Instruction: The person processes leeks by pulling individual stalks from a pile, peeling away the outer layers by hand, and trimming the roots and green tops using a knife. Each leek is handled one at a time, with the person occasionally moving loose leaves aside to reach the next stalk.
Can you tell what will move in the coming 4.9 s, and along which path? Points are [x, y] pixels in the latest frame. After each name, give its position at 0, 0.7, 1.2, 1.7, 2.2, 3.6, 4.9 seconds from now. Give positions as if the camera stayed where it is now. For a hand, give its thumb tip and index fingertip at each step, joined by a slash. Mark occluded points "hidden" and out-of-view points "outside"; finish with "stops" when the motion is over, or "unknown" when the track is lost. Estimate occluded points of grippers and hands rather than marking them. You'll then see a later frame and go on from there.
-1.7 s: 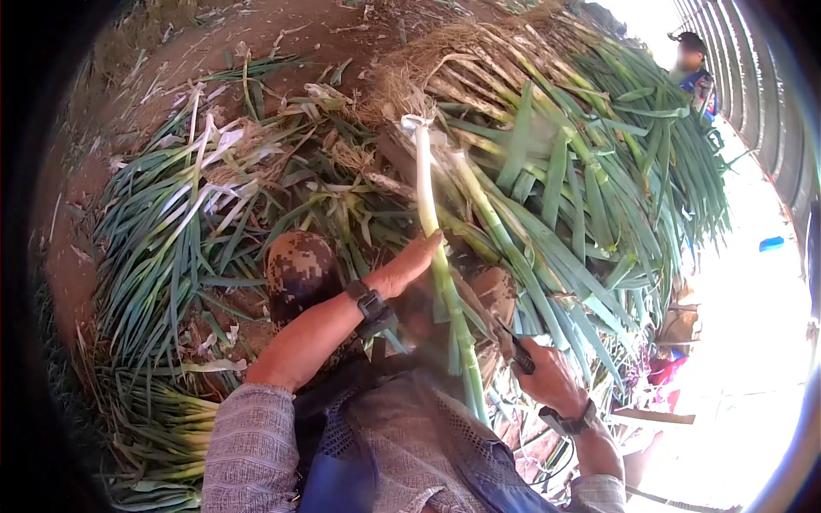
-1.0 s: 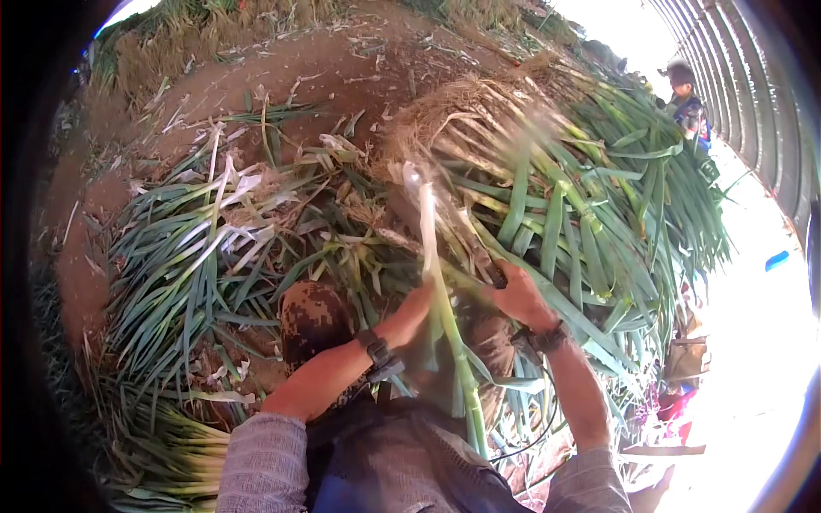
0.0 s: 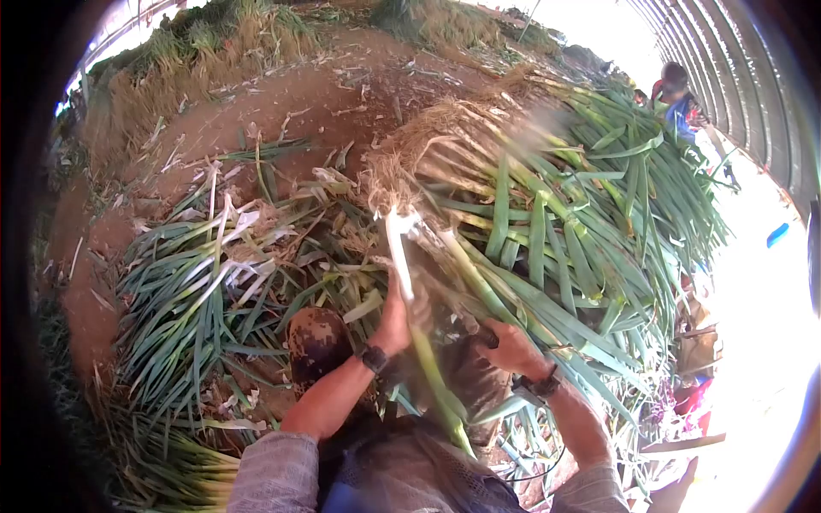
knife with dark handle: [467, 321] [441, 284] [521, 200] [507, 333] [504, 328] [563, 326] [516, 355]
leek with long white stalk: [421, 340] [416, 341] [419, 350] [409, 368] [168, 221] hidden hidden
slender leek: hidden hidden hidden hidden hidden [490, 295] [468, 330]
left hand: [389, 266]/[416, 289] [399, 287]/[411, 300] [413, 295]/[420, 306] [388, 314]/[396, 325] [107, 158]/[109, 153] [484, 267]/[482, 270] [458, 301]/[459, 304]
right hand: [479, 342]/[479, 320] [479, 277]/[475, 260] [537, 223]/[539, 219] [530, 349]/[530, 338] [532, 347]/[532, 339] [575, 357]/[578, 341] [537, 381]/[536, 366]

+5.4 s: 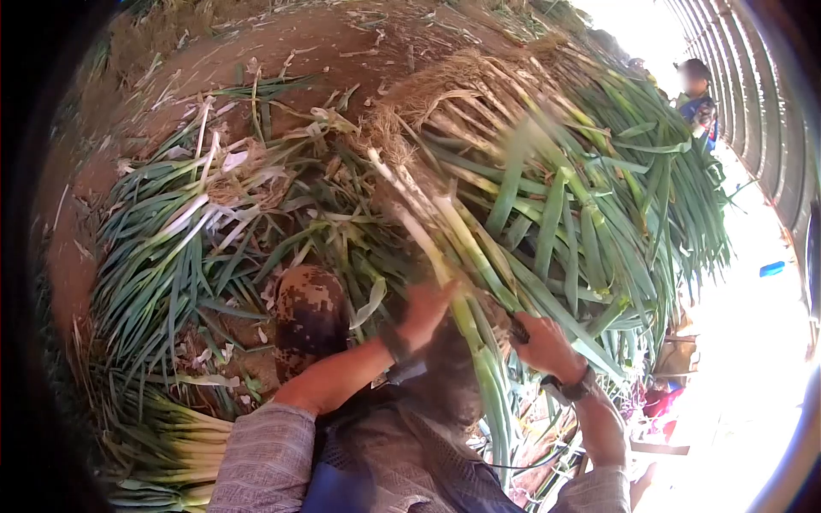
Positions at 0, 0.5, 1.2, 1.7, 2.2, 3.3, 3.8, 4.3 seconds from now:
knife with dark handle: [494, 312] [476, 284] [504, 352] [506, 357] [516, 339] [495, 308] [496, 312] [501, 289]
slender leek: [458, 305] [461, 307] [454, 317] [420, 317] [447, 329] [462, 336] [451, 336] [424, 336]
left hand: [454, 278]/[455, 286] [456, 286]/[455, 298] [430, 261]/[423, 260] [413, 237]/[418, 240] [437, 246]/[452, 256] [456, 275]/[462, 275] [441, 272]/[455, 285] [407, 249]/[425, 296]
right hand: [514, 334]/[516, 318] [497, 315]/[500, 299] [519, 381]/[522, 372] [519, 384]/[522, 370] [529, 365]/[529, 353] [510, 329]/[515, 312] [513, 339]/[515, 322] [510, 313]/[512, 293]

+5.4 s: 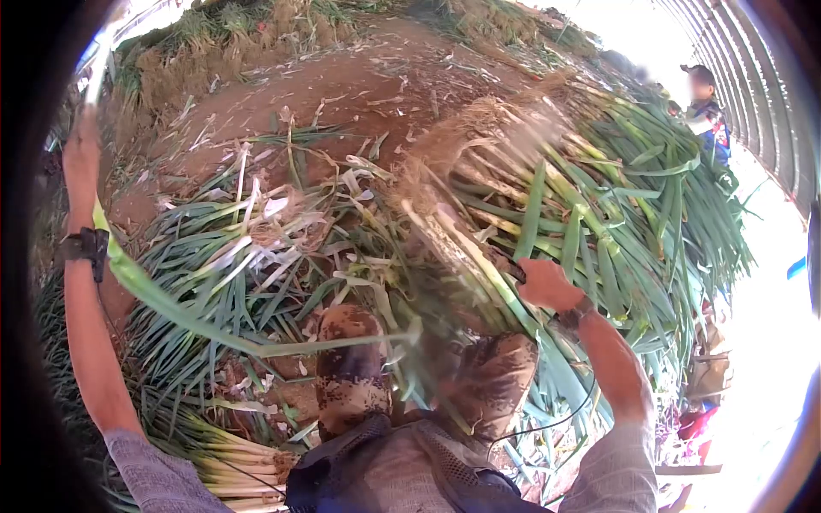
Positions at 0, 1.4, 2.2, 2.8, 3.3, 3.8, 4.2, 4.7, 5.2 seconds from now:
knife with dark handle: [495, 258] [571, 310] [498, 301] [522, 337] [519, 387] [514, 390] [502, 380] [500, 359] [518, 332]
leek with broad leaves: [498, 285] [518, 286] [456, 348] [458, 337] [464, 350] [461, 346] [442, 333] [428, 317] [223, 178]
left hand: [90, 119]/[91, 118] [508, 238]/[509, 246] [439, 285]/[466, 314] [443, 268]/[460, 276] [467, 339]/[466, 312] [448, 303]/[461, 309] [424, 286]/[453, 301] [412, 271]/[433, 277] [167, 97]/[188, 95]
right hand: [526, 281]/[525, 270] [581, 347]/[585, 332] [521, 324]/[525, 309] [533, 358]/[540, 347] [536, 421]/[542, 410] [528, 420]/[531, 407] [520, 408]/[522, 392] [517, 384]/[520, 365] [534, 352]/[540, 341]

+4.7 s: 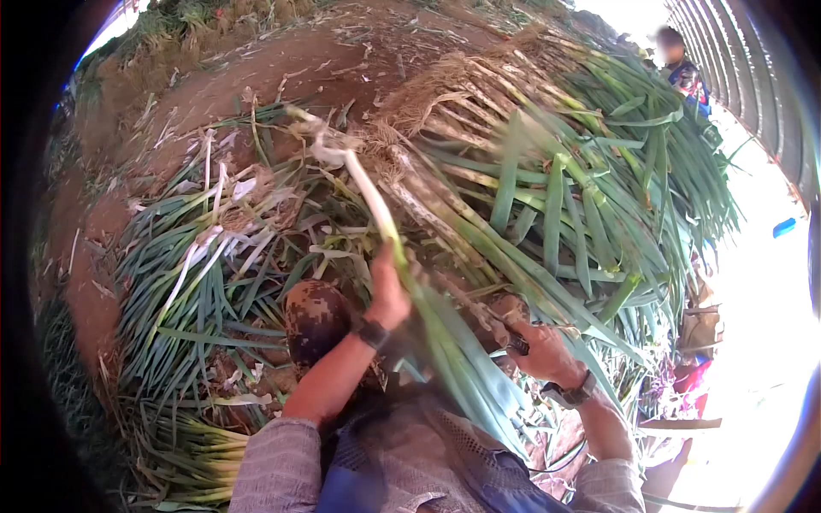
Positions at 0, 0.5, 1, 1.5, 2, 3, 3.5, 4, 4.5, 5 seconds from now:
knife with dark handle: [490, 321] [507, 291] [499, 281] [512, 287] [533, 285] [555, 308] [538, 310] [510, 274] [471, 238] [479, 251]
leek with broad leaves: [410, 282] [180, 165] [156, 219] [195, 234] stops
thin leek with long leaves: hidden hidden hidden [466, 242] [477, 248] [497, 275] [492, 285] [488, 279] [474, 264] [458, 270]
left hand: [388, 234]/[411, 239] [116, 91]/[137, 84] [189, 147]/[183, 144] [447, 239]/[447, 247] [461, 217]/[466, 223] [478, 217]/[474, 236] [439, 209]/[460, 215] [424, 211]/[454, 213] [440, 225]/[460, 226] [418, 211]/[443, 218]
right hand: [511, 345]/[513, 325] [525, 310]/[531, 298] [517, 299]/[522, 287] [525, 307]/[533, 294] [543, 309]/[550, 292] [570, 331]/[576, 316] [556, 331]/[559, 317] [526, 292]/[531, 278] [491, 253]/[495, 241] [501, 275]/[502, 255]

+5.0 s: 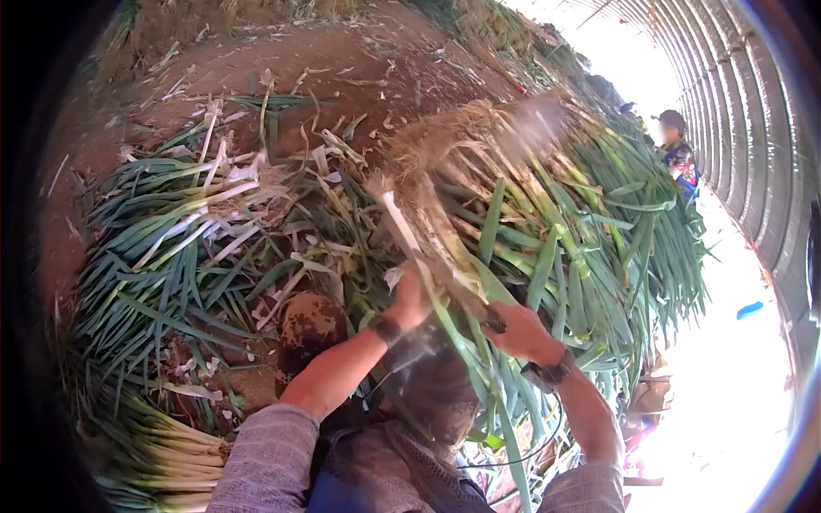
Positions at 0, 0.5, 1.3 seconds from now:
knife with dark handle: [470, 301] [495, 347] [458, 274]
left hand: [418, 250]/[440, 262] [411, 243]/[416, 243] [411, 225]/[413, 225]
right hand: [486, 327]/[490, 309] [503, 368]/[507, 355] [475, 300]/[481, 281]

